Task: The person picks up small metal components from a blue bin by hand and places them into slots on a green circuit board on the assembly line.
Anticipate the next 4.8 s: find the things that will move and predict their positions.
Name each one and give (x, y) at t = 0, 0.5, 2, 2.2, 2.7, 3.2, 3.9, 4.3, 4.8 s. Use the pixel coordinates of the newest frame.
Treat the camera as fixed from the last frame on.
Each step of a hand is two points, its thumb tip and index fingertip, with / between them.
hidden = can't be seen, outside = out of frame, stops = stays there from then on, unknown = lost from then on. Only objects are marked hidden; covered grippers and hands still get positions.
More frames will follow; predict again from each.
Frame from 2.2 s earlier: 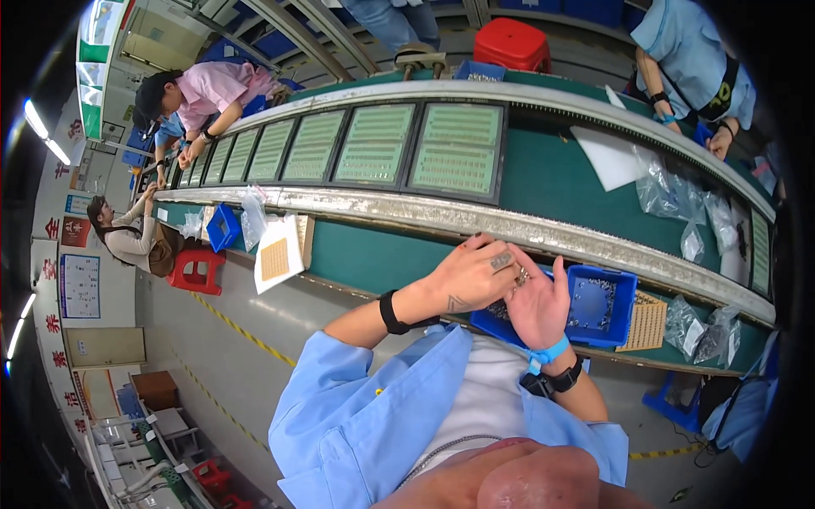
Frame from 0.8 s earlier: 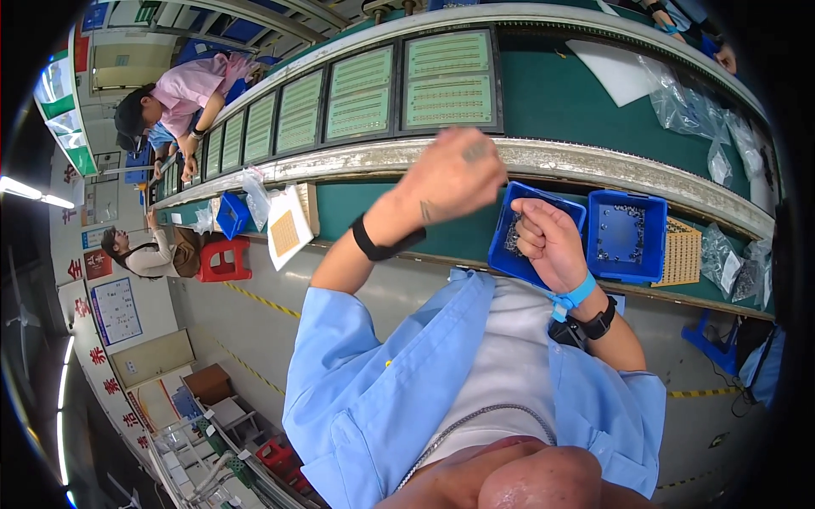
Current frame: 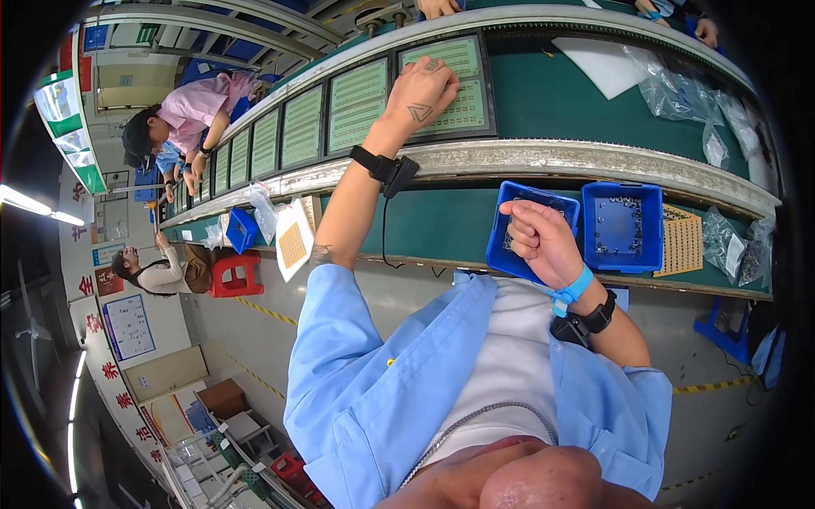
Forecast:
green circuit board in black tray: (357, 107) (357, 107) (373, 102) (400, 94) (444, 87) stops
green circuit board in black tray: (443, 87) (443, 87) (460, 85) (496, 80) (547, 80) stops
left hand: (454, 87)/(450, 84) (458, 86)/(454, 84) (381, 146)/(379, 143) (410, 145)/(411, 140) (489, 153)/(496, 145) (576, 239)/(589, 231) (475, 220)/(473, 212) (453, 223)/(460, 220) (483, 218)/(485, 211)

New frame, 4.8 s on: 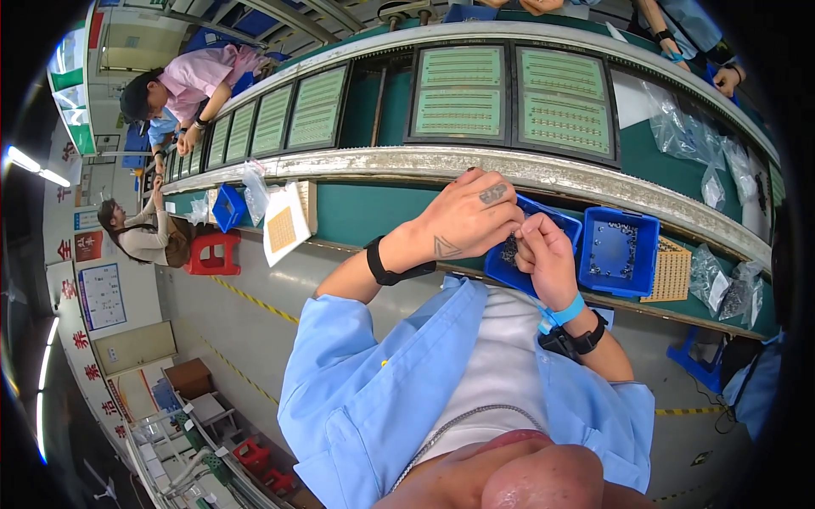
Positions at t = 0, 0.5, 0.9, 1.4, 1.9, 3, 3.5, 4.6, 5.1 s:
bunch of small metal components: hidden hidden hidden hidden hidden (537, 241) (510, 228) hidden hidden
left hand: (510, 227)/(516, 221) (486, 118)/(481, 114) (495, 112)/(489, 107) (504, 106)/(500, 102) (498, 109)/(495, 105) (480, 124)/(482, 119) (497, 242)/(498, 237) (509, 219)/(513, 213) (511, 217)/(515, 212)
right hand: (527, 221)/(518, 235) (534, 240)/(519, 251) (540, 239)/(525, 247) (549, 235)/(534, 242) unknown

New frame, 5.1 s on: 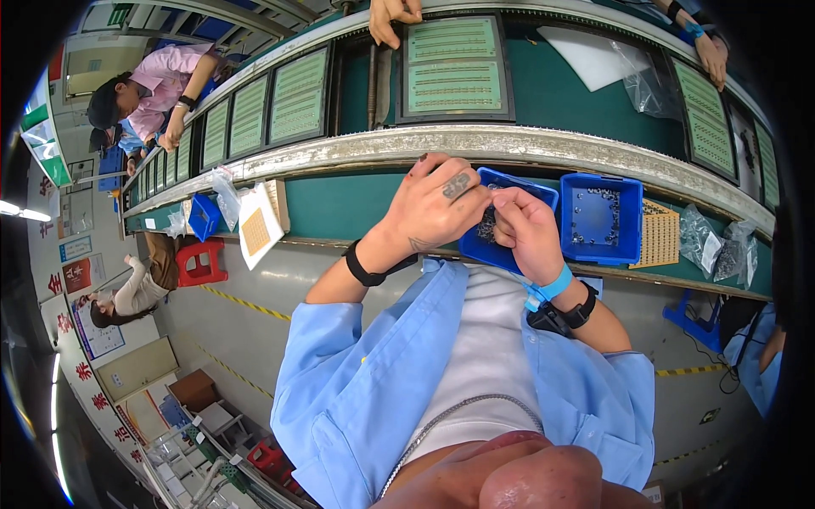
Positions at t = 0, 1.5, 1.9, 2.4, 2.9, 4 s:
bunch of small metal components: hidden hidden hidden (530, 200) (499, 197) hidden
left hand: (482, 198)/(486, 193) (511, 86)/(509, 81) (514, 86)/(509, 82) (504, 193)/(515, 185) (484, 201)/(495, 190) (506, 190)/(515, 185)
right hand: (501, 195)/(492, 202) (531, 213)/(515, 215) (534, 218)/(516, 220) (563, 169)/(505, 167) (546, 169)/(479, 165) (520, 184)/(518, 195)

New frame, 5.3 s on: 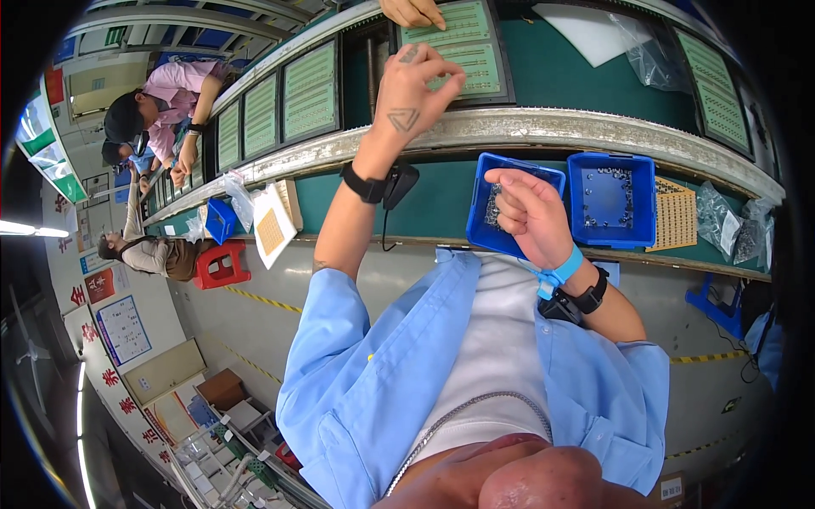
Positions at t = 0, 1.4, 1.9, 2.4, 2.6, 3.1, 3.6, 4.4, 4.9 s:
bunch of small metal components: hidden (535, 197) (507, 175) (510, 183) (508, 198) hidden hidden (525, 198) (504, 182)
left hand: (461, 83)/(459, 77) (477, 84)/(477, 77) (485, 181)/(494, 168) (491, 187)/(496, 177) (483, 177)/(485, 168) (487, 155)/(488, 147) (475, 66)/(469, 62) (475, 66)/(473, 63) (476, 184)/(485, 174)
right hand: (505, 179)/(485, 176) (545, 169)/(501, 172) (554, 144)/(481, 146) (545, 152)/(485, 151) (517, 168)/(489, 168) (512, 173)/(498, 173) (510, 182)/(490, 178) (531, 172)/(495, 173) (552, 146)/(478, 146)

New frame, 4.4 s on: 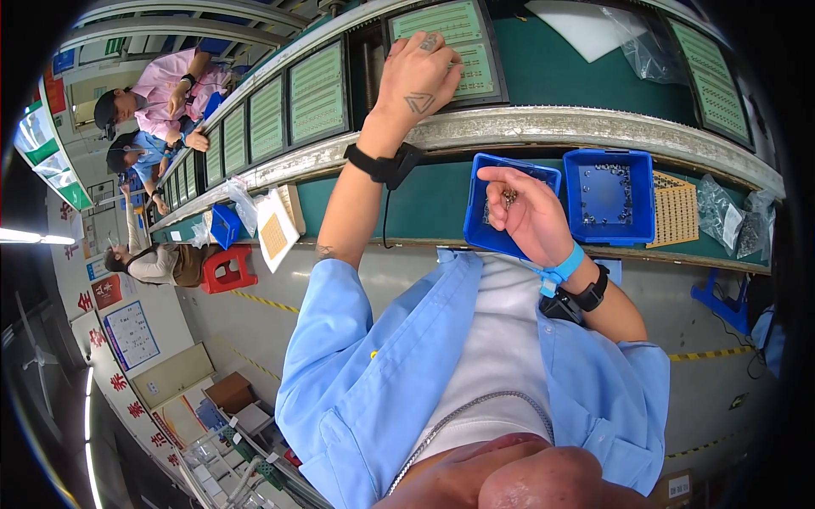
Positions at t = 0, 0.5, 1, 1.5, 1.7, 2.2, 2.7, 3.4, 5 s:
bunch of small metal components: (508, 196) (488, 180) (487, 177) hidden hidden hidden hidden hidden hidden
left hand: (457, 68)/(454, 65) (461, 184)/(468, 174) (473, 189)/(474, 180) (459, 187)/(457, 177) (459, 187)/(459, 179) (455, 140)/(452, 137) (446, 66)/(438, 63) (451, 69)/(447, 63) (460, 176)/(459, 167)
right hand: (513, 170)/(478, 173) (534, 144)/(463, 147) (532, 146)/(466, 145) (474, 182)/(466, 184) (477, 179)/(473, 186) (487, 180)/(473, 186) (492, 188)/(473, 192) (495, 191)/(475, 194) (477, 170)/(468, 180)

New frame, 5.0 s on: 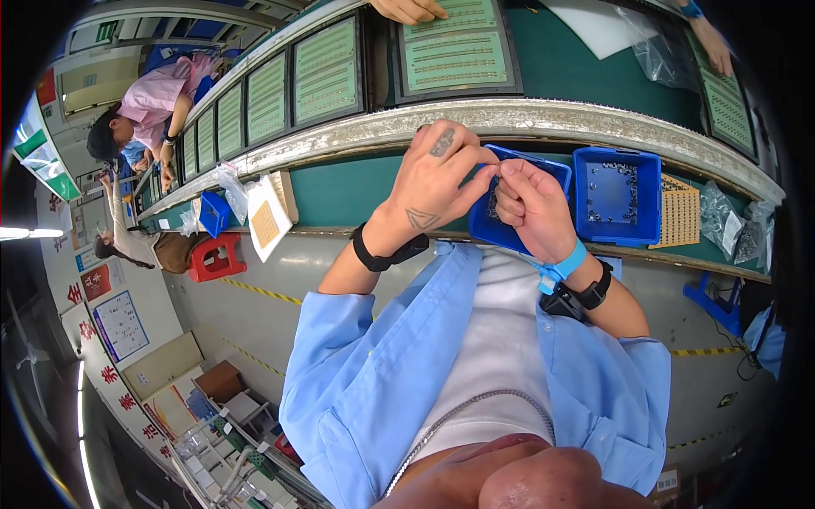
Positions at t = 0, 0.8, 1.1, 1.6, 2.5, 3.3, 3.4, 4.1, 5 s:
left hand: (487, 170)/(489, 159) (474, 56)/(467, 53) (479, 49)/(472, 46) (479, 52)/(473, 47) (507, 193)/(518, 184) (482, 165)/(484, 160) (467, 135)/(467, 129) (462, 52)/(460, 45) (482, 128)/(490, 119)
right hand: (506, 164)/(496, 175) (528, 174)/(507, 184) (533, 173)/(512, 181) (529, 173)/(509, 179) (559, 140)/(488, 138) (508, 167)/(492, 174) (509, 170)/(488, 175) (523, 181)/(497, 181) (564, 139)/(492, 142)

